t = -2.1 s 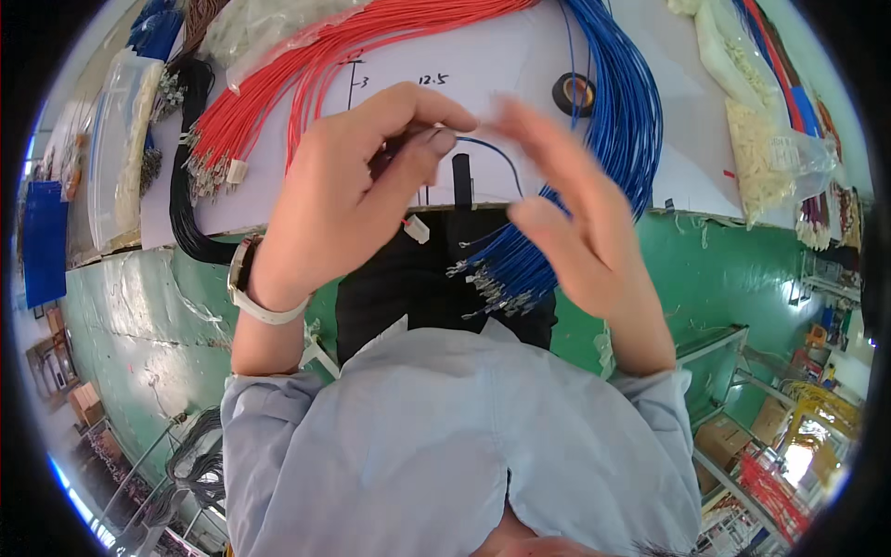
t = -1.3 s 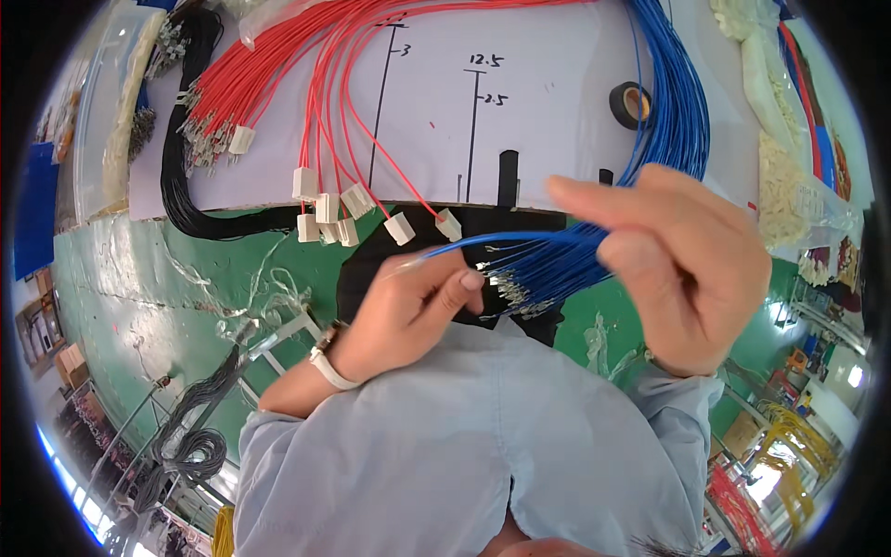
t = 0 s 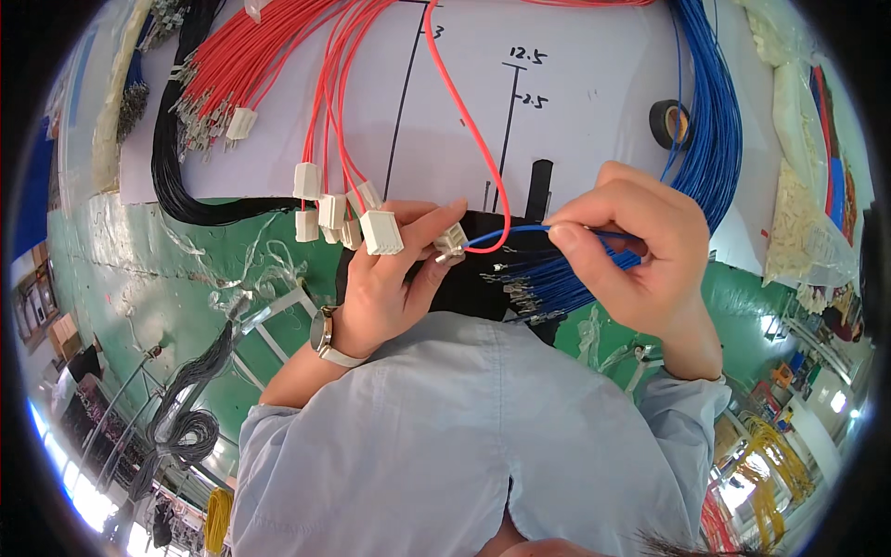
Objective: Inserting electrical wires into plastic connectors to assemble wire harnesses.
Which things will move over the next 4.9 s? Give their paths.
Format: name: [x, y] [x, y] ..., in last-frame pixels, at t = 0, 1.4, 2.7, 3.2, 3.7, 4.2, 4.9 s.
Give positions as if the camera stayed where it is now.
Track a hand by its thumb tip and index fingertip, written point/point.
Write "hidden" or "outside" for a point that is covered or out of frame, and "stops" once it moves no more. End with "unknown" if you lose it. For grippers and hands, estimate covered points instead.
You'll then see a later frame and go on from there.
white connector with red wire: [450, 242] [452, 245] [455, 260] [438, 269] [408, 234] [396, 220] [396, 220]
white connector with red wire: [381, 231] [381, 231] [381, 231] [381, 231] [381, 231] [335, 229] [425, 252]
blue wire with metal terminal: [529, 228] [513, 244] [479, 261] [481, 263] [462, 221] [448, 219] [448, 219]
left hand: [443, 249]/[459, 203] [447, 256]/[468, 213] [459, 266]/[479, 231] [456, 273]/[456, 244] [427, 253]/[423, 220] [314, 235]/[381, 211] [431, 256]/[421, 240]
right hand: [564, 231]/[568, 228] [543, 247]/[560, 247] [494, 264]/[498, 266] [526, 254]/[523, 254] [548, 272]/[544, 254] [484, 260]/[478, 246] [477, 238]/[483, 235]

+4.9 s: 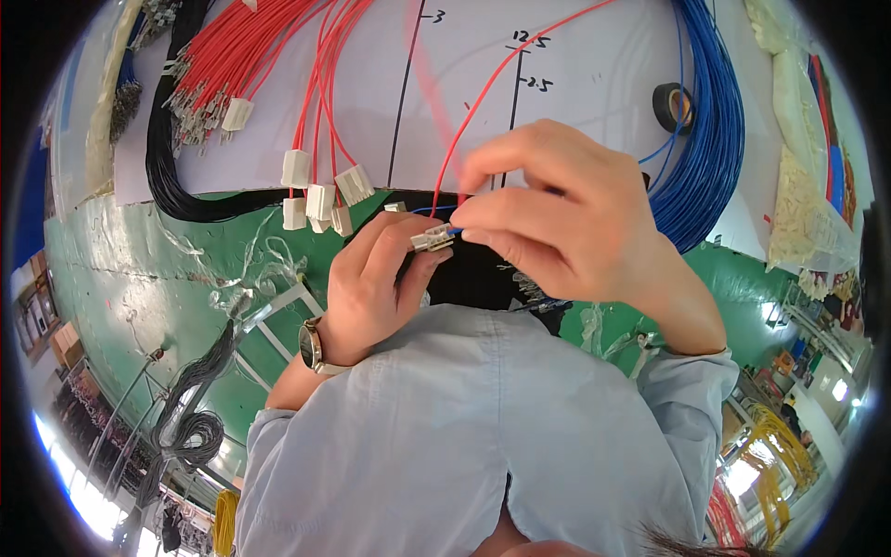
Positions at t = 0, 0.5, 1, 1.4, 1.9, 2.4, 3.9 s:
white connector with red wire: [432, 240] [426, 236] [430, 232] [454, 233] [464, 267] [421, 227] [421, 227]
white connector with red wire: [354, 185] [354, 185] [354, 185] [354, 185] [354, 185] [354, 185] [466, 257]
blue wire with metal terminal: [455, 231] [480, 226] [479, 224] [475, 229] [507, 200] [531, 178] hidden
left hand: [436, 245]/[427, 228] [431, 247]/[426, 220] [432, 242]/[438, 216] [453, 243]/[458, 224] [465, 277]/[464, 258] [347, 197]/[384, 194] [475, 282]/[450, 253]
right hand: [486, 224]/[492, 220] [504, 219]/[507, 215] [509, 222]/[517, 223] [499, 230]/[509, 227] [503, 253]/[518, 236] [553, 269]/[551, 251] [523, 249]/[533, 230]

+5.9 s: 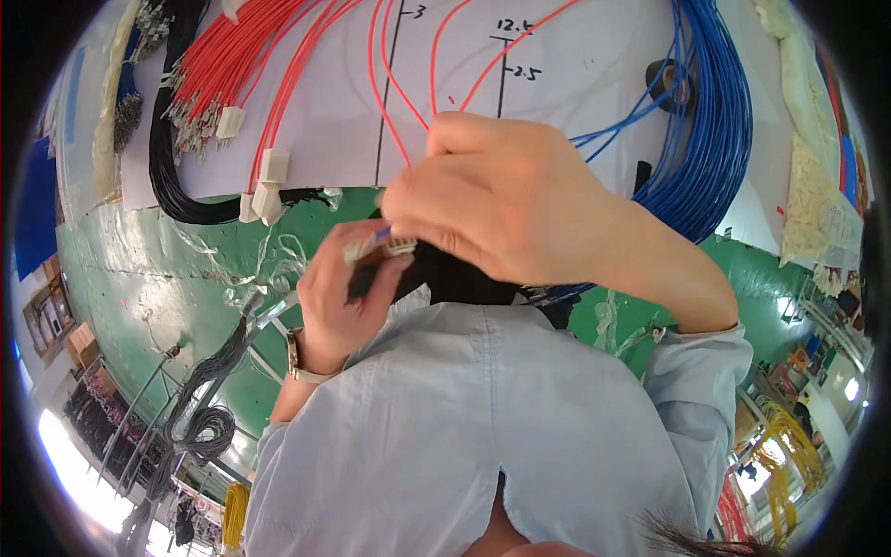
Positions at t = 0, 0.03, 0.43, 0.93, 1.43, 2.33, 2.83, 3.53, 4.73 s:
white connector with red wire: [395, 246] [387, 240] [365, 242] [379, 232] [380, 230] [428, 242] stops
white connector with red wire: [274, 166] [274, 166] [274, 166] [274, 166] [274, 166] [274, 166] [341, 221] [377, 220] [397, 237]
blue wire with metal terminal: [381, 235] [385, 222] [416, 236] [427, 226] [431, 221] [522, 189] [522, 189] hidden hidden
blue wire with metal terminal: hidden hidden hidden hidden hidden hidden [501, 289] [462, 210] hidden
left hand: [394, 251]/[385, 226] [388, 249]/[378, 225] [369, 247]/[363, 219] [381, 244]/[377, 208] [373, 240]/[389, 203] [299, 184]/[259, 159] [347, 229]/[315, 181] [386, 216]/[381, 206] [423, 253]/[403, 217]
right hand: [423, 226]/[424, 216] [424, 224]/[430, 213] [444, 232]/[468, 218] [469, 226]/[473, 218] [496, 242]/[480, 212] [534, 288]/[527, 271] [529, 275]/[527, 266] [489, 207]/[495, 201] [459, 234]/[446, 212]

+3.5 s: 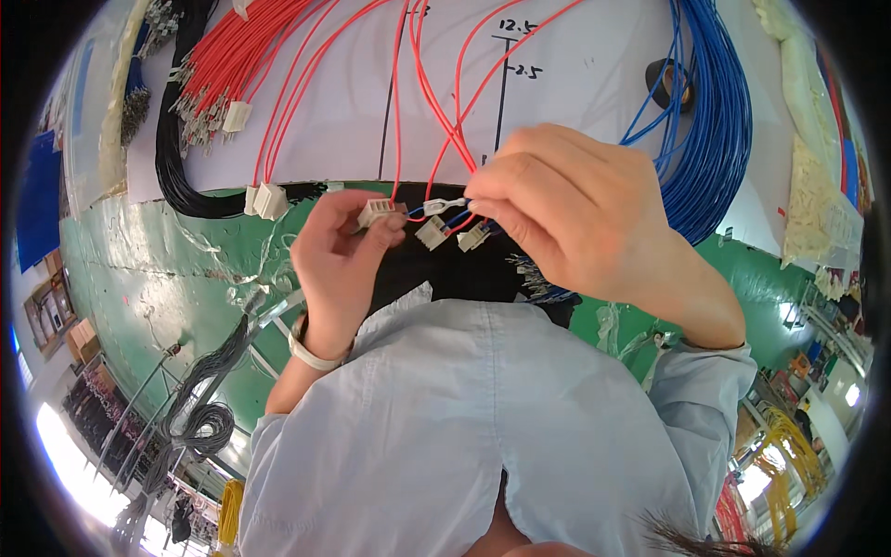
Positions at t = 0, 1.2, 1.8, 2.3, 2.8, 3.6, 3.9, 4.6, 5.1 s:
white connector with red wire: [380, 213] [400, 230] [425, 214] stops
white connector with red wire: [270, 202] [270, 202] [243, 217] [371, 240] [406, 232] [400, 238] stops
white connector with red wire: hidden hidden [277, 202] [277, 202] [277, 202] [277, 202] [277, 205] [390, 227] [398, 228]
blue wire with metal terminal: [464, 202] hidden [525, 150] [525, 150] [525, 150] hidden hidden hidden hidden
blue wire with metal terminal: hidden hidden hidden [443, 265] [435, 222] [503, 166] [503, 166] hidden hidden
blue wire with metal terminal: hidden hidden hidden hidden hidden hidden hidden [436, 239] [464, 223]
left hand: [390, 211]/[384, 201] [425, 246]/[406, 210] [244, 215]/[235, 192] [335, 234]/[390, 206] [407, 228]/[423, 194] [294, 229]/[321, 189] [254, 219]/[297, 202] [393, 237]/[378, 195] [412, 256]/[380, 208]
right hand: [491, 199]/[496, 192] [461, 226]/[449, 204] [555, 276]/[547, 264] [496, 265]/[483, 247] [488, 243]/[483, 230] [497, 261]/[504, 246] [504, 250]/[517, 245] [479, 251]/[483, 232] [512, 228]/[515, 208]

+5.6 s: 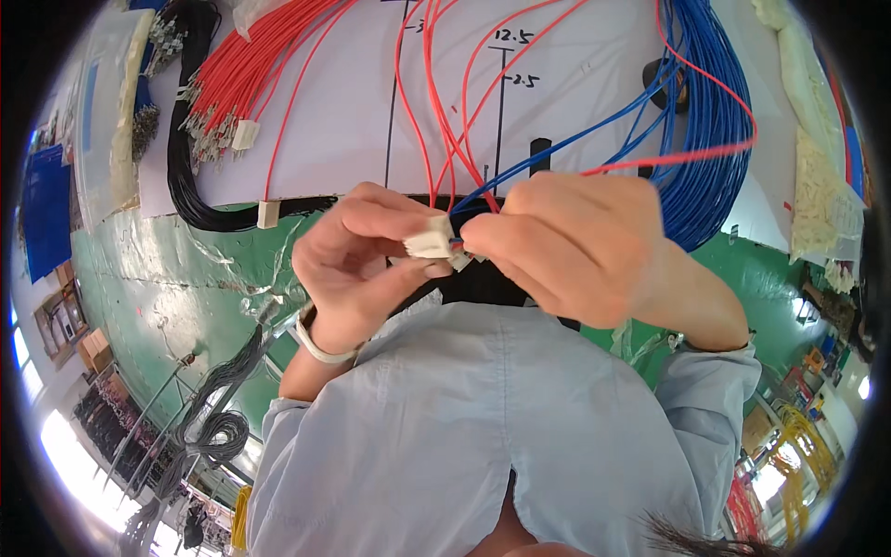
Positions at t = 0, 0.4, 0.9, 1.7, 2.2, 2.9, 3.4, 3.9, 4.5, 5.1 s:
white connector with red wire: [430, 238] [380, 197] hidden hidden hidden hidden hidden hidden hidden hidden
white connector with red wire: [267, 213] [266, 214] [265, 215] [418, 275] [419, 276] [420, 258] [437, 259] [436, 229] [406, 258] hidden
white connector with red wire: [245, 134] [245, 134] [245, 134] [245, 134] [245, 134] [245, 134] [245, 134] [245, 134] [255, 136] [404, 241]
blue wire with metal terminal: [457, 242] [464, 195] hidden hidden hidden hidden hidden hidden hidden hidden
blue wire with metal terminal: hidden hidden hidden [525, 328] [479, 270] [476, 254] [468, 246] [456, 220] [509, 201] hidden
left hand: [436, 258]/[414, 230] [352, 232]/[312, 217] [261, 216]/[264, 207] [421, 298]/[427, 241] [437, 290]/[430, 236] [406, 254]/[443, 223] [431, 240]/[457, 220] [442, 227]/[452, 196] [252, 145]/[238, 133] [386, 239]/[405, 204]
right hand: [499, 235]/[499, 224] [498, 244]/[507, 223] [559, 273]/[560, 264] [543, 311]/[533, 290] [511, 270]/[519, 255] [528, 255]/[508, 230] [520, 253]/[501, 227] [480, 230]/[487, 215] [572, 273]/[570, 264] [539, 239]/[540, 238]

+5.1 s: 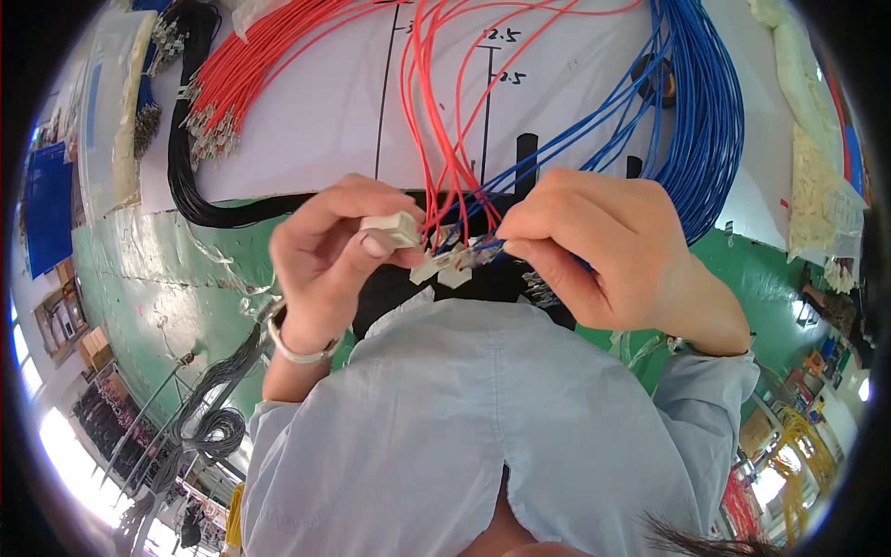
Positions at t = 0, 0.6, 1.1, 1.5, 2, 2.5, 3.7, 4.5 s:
white connector with red wire: [391, 233] [403, 222] [410, 221] [416, 214] [390, 222] stops
blue wire with metal terminal: [491, 245] [456, 221] [459, 219] [450, 221] [491, 182] hidden hidden hidden
left hand: [373, 229]/[393, 198] [385, 227]/[417, 194] [389, 197]/[432, 199] [394, 193]/[432, 189] [338, 210]/[355, 201] [197, 113]/[179, 99] outside outside
right hand: [523, 231]/[523, 229] [482, 217]/[494, 212] [501, 218]/[487, 193] [485, 223]/[475, 202] [553, 280]/[540, 265] [567, 283]/[570, 271] [568, 282]/[569, 274] [565, 289]/[559, 276]

